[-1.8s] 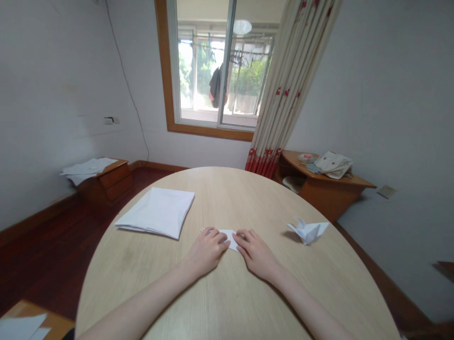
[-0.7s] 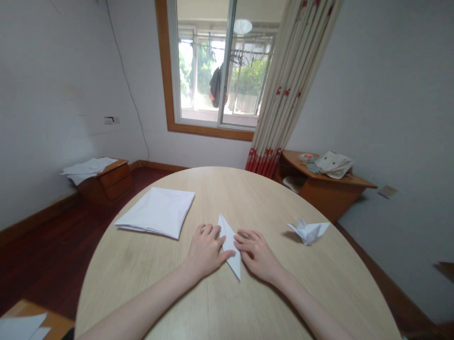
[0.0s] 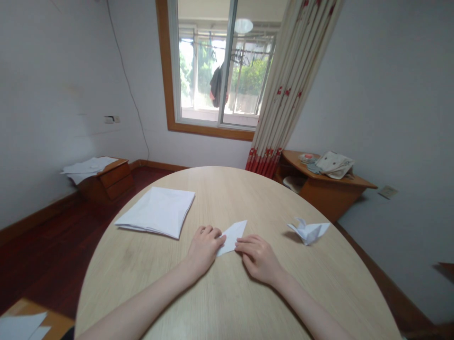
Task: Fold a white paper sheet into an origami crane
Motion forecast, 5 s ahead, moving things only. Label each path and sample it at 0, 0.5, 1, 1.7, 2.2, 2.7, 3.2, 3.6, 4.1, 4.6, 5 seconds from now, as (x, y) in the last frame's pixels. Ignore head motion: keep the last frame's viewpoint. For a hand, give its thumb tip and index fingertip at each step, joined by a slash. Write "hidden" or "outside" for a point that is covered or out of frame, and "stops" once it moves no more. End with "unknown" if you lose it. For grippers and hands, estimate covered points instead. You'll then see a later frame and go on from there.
white folded origami paper: (229, 240) (230, 239) (231, 242) (233, 242) (231, 244) (231, 245) (231, 245) (232, 245) (231, 245) (231, 247) (231, 250)
left hand: (221, 243)/(225, 242) (223, 244)/(230, 243) (218, 244)/(232, 244) (227, 246)/(230, 247) (226, 245)/(230, 243) (226, 245)/(229, 242) (223, 250)/(229, 243) (224, 250)/(231, 244) (227, 251)/(232, 249) (229, 251)/(231, 251) (230, 247)/(229, 251)
right hand: (245, 253)/(233, 252) (238, 252)/(231, 251) (234, 249)/(233, 252) (239, 243)/(235, 247) (239, 246)/(235, 249) (238, 245)/(233, 243) (240, 248)/(235, 245) (241, 246)/(234, 243) (240, 250)/(230, 249) (238, 254)/(231, 255) (239, 249)/(232, 253)

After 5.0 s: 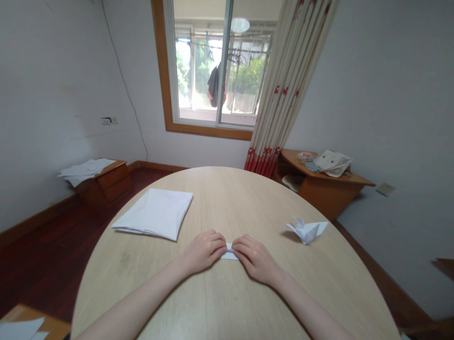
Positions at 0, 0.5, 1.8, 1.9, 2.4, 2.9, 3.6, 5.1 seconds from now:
left hand: (227, 248)/(227, 252) (223, 245)/(227, 247) (228, 252)/(220, 244) (228, 252)/(220, 244) (221, 245)/(221, 245) (223, 246)/(225, 244) (228, 249)/(230, 249) (222, 254)/(226, 249)
right hand: (237, 250)/(229, 254) (238, 246)/(234, 253) (237, 246)/(236, 247) (237, 247)/(236, 248) (240, 246)/(234, 247) (239, 247)/(232, 250) (235, 251)/(232, 253) (233, 249)/(229, 253)

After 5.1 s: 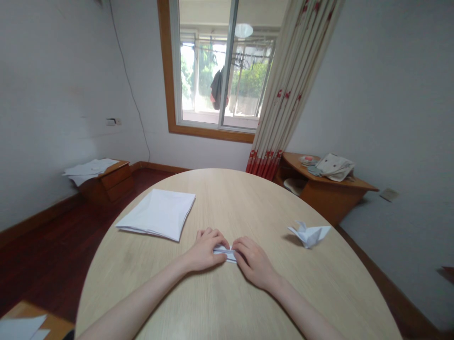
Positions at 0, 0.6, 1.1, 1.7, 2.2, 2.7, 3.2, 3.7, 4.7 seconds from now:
left hand: (225, 256)/(228, 251) (223, 244)/(225, 244) (222, 244)/(225, 245) (226, 250)/(225, 244) (221, 242)/(224, 243) (220, 242)/(223, 246) (218, 255)/(228, 246) (222, 259)/(227, 250) (227, 247)/(227, 247)
right hand: (236, 251)/(231, 255) (237, 249)/(232, 245) (235, 249)/(227, 248) (234, 250)/(225, 243) (235, 255)/(223, 248) (237, 259)/(225, 259) (236, 260)/(226, 253) (235, 260)/(230, 255) (239, 248)/(234, 248)

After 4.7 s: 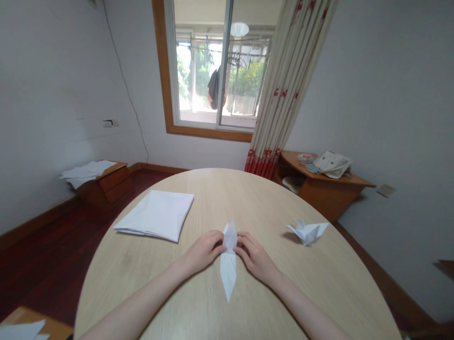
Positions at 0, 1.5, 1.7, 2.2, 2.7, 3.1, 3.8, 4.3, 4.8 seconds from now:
right hand: (238, 247)/(233, 247) (236, 247)/(227, 237) (236, 246)/(229, 233) (241, 240)/(238, 249) (240, 242)/(235, 246) (238, 248)/(232, 244) (239, 248)/(229, 244) (239, 250)/(231, 241) (240, 248)/(229, 251)

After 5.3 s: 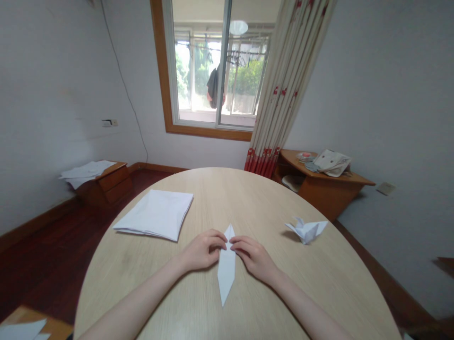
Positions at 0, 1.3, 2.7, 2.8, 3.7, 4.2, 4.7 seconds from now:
white folded origami paper: (227, 262) (228, 247) (228, 243) (228, 243) (229, 243) (231, 239) (232, 234)
left hand: (217, 251)/(228, 253) (220, 257)/(229, 252) (224, 247)/(225, 246) (224, 247)/(225, 250) (228, 254)/(227, 254) (228, 256)/(231, 251) (226, 245)/(222, 226)
right hand: (236, 248)/(230, 253) (234, 258)/(231, 253) (235, 247)/(226, 243) (235, 248)/(225, 244) (238, 241)/(240, 249) (234, 244)/(240, 254) (237, 240)/(240, 248)

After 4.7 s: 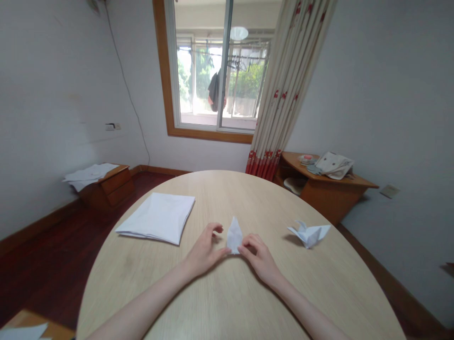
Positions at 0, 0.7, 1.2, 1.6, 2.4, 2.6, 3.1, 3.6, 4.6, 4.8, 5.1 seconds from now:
white folded origami paper: (234, 238) (233, 239) (233, 240) (232, 241) (233, 241) (233, 239) (234, 240) (235, 246) (234, 252) stops
left hand: (228, 249)/(224, 230) (232, 248)/(229, 248) (234, 250)/(232, 252) (233, 251)/(235, 254) (232, 245)/(232, 249) (231, 245)/(233, 247) (229, 242)/(235, 241) (229, 243)/(232, 247) (232, 250)/(235, 251) (232, 251)/(234, 248) (231, 247)/(233, 252)
right hand: (239, 244)/(242, 252) (241, 245)/(233, 241) (243, 246)/(235, 242) (241, 249)/(235, 244) (238, 253)/(233, 245) (240, 251)/(233, 244) (241, 251)/(237, 239) (240, 250)/(240, 254) (240, 256)/(234, 247) (243, 251)/(234, 249) (241, 250)/(234, 250)

